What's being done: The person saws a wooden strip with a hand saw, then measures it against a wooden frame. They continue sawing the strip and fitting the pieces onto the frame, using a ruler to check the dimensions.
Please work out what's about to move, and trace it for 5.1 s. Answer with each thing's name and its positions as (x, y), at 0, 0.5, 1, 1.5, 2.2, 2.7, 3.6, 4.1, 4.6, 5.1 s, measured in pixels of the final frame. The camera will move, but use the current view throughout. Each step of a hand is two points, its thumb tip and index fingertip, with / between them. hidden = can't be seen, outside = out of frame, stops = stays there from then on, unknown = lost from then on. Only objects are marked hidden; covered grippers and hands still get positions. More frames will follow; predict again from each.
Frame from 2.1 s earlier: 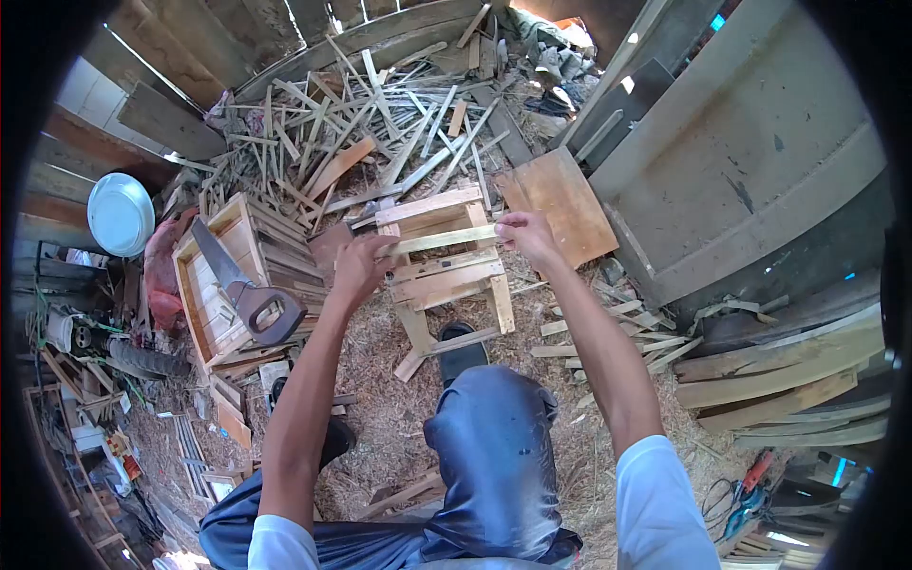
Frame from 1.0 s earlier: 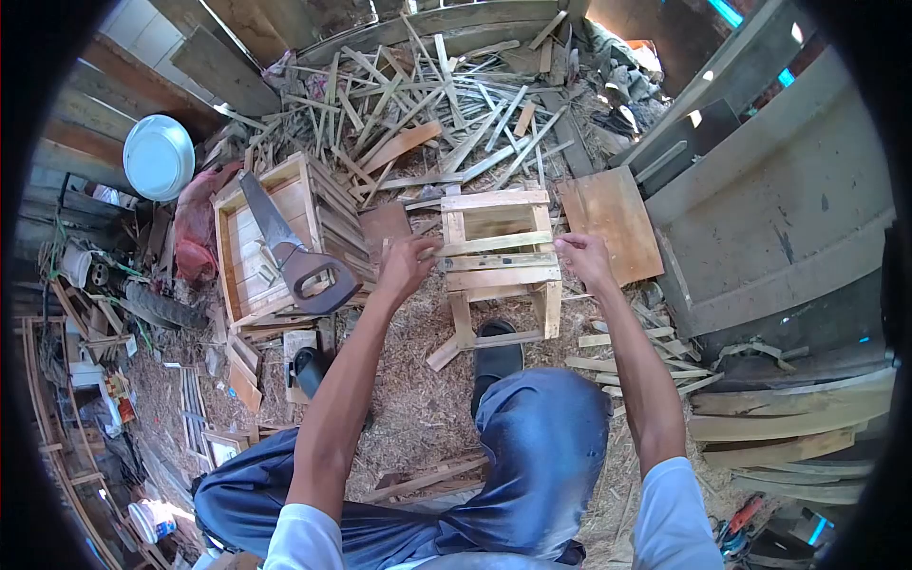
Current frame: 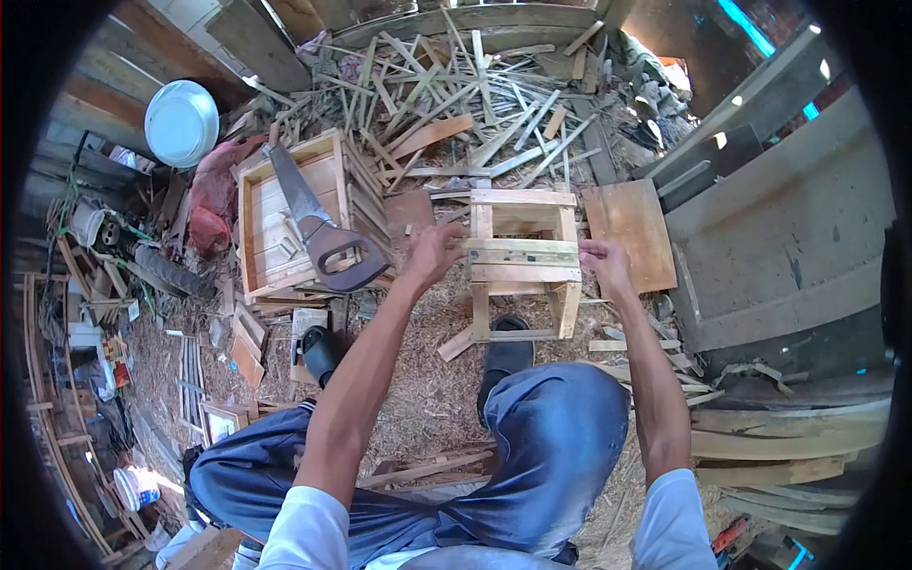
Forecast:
left hand: (464, 250)/(465, 230) (465, 251)/(462, 232) (464, 251)/(464, 234) (466, 248)/(463, 231) (470, 241)/(467, 230) (468, 259)/(461, 255) (476, 262)/(471, 266) (472, 258)/(466, 261) (460, 243)/(464, 229) (462, 249)/(469, 232)

